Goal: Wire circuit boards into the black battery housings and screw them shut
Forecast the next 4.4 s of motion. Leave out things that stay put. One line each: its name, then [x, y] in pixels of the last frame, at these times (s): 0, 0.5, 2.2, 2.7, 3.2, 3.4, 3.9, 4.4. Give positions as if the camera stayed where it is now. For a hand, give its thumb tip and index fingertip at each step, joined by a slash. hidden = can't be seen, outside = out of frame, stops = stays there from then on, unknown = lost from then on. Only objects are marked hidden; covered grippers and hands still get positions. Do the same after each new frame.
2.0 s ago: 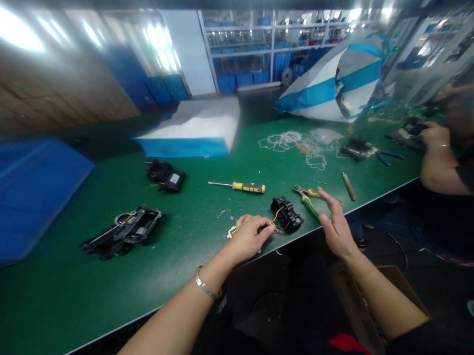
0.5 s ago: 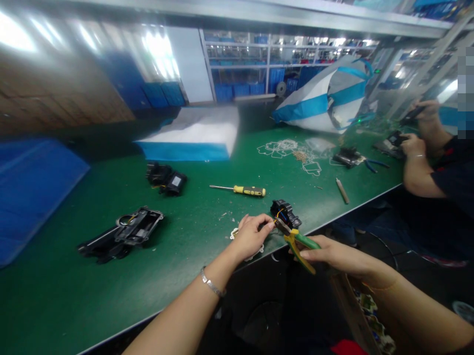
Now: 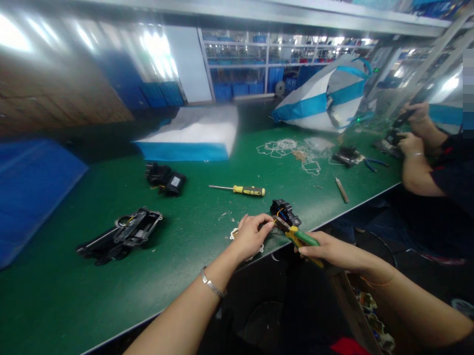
green and yellow cutting pliers: [300, 239] [300, 239] [296, 235] [317, 200] [323, 202] stops
black battery housing: [285, 213] [285, 213] [285, 213] [285, 213] [280, 214] [291, 207] [314, 199] [296, 204]
circuit board in white frame with wires: [238, 237] [239, 237] hidden hidden [253, 249] [253, 243] stops
right hand: [300, 252]/[302, 255] [301, 252]/[302, 255] [291, 253]/[293, 252] [314, 207]/[319, 192] [281, 215]/[279, 202] [298, 203]/[294, 203] [320, 198]/[316, 195] [299, 203]/[297, 196]

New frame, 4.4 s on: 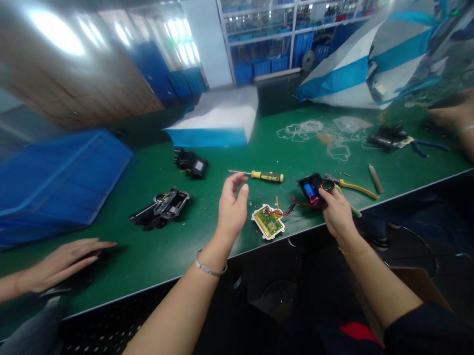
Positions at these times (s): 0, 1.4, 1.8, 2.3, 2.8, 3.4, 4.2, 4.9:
black battery housing: [315, 190] [258, 193] [246, 191] [251, 189] [255, 189] [235, 186] [245, 193] [252, 193]
left hand: [248, 186]/[246, 175] [266, 206]/[255, 178] [256, 200]/[241, 169] [255, 186]/[246, 165] [265, 192]/[258, 168] [230, 175]/[225, 169] [242, 185]/[240, 168] [257, 190]/[253, 169]
right hand: [319, 189]/[318, 182] [265, 192]/[243, 182] [261, 190]/[265, 183] [269, 192]/[268, 195] [279, 187]/[280, 196] [259, 229]/[258, 232] [279, 196]/[291, 172] [267, 212]/[268, 222]

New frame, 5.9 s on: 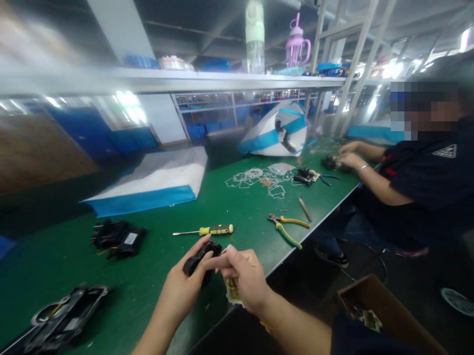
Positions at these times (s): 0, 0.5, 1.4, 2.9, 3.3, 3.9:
black battery housing: [203, 259] [212, 258] [221, 287] hidden outside [207, 333]
left hand: [212, 253]/[208, 236] [219, 257]/[212, 235] [243, 297]/[224, 256] unknown

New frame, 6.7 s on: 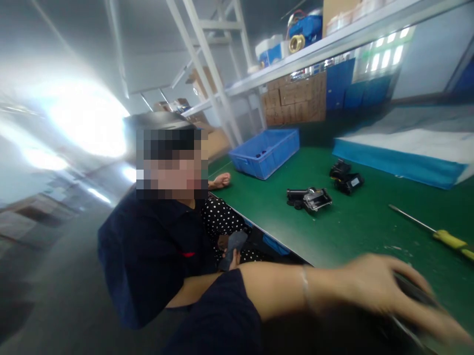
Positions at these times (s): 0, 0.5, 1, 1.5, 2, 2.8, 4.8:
black battery housing: [411, 301] [334, 219] [313, 199] [333, 215] [333, 215] [333, 215] hidden
left hand: [432, 311]/[415, 290] [351, 235]/[343, 212] [323, 216]/[326, 196] outside unknown

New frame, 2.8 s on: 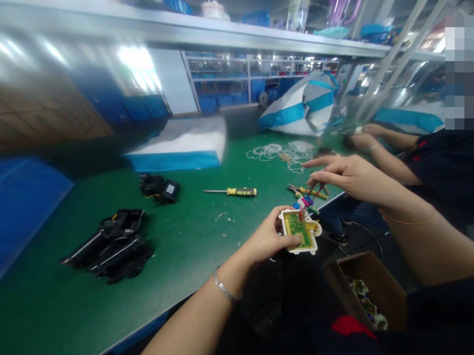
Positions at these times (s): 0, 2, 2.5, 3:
black battery housing: hidden [325, 150] [327, 147] [301, 136]
right hand: [315, 177]/[311, 186] [324, 161]/[332, 148] [325, 155]/[332, 144] [299, 150]/[309, 133]

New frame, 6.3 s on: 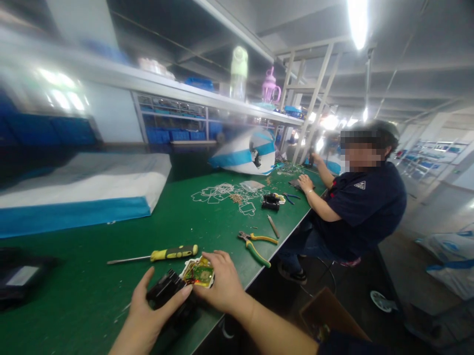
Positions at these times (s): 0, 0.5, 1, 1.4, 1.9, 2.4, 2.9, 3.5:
green and yellow cutting pliers: [253, 244] [253, 244] [253, 244] [253, 244] [253, 244] [253, 244] [253, 244] [242, 289]
black battery housing: hidden [172, 300] [144, 317] [143, 324] [147, 325] [148, 324] [150, 326] [150, 331]
circuit board in white frame with wires: [199, 272] [206, 272] [213, 271] [211, 273] [209, 273] [206, 275] stops
right hand: [194, 290]/[203, 254] [205, 286]/[212, 249] [216, 281]/[217, 255] [211, 284]/[216, 259] [210, 284]/[212, 258] [207, 286]/[208, 256] [240, 260]/[250, 236] [244, 284]/[234, 289]

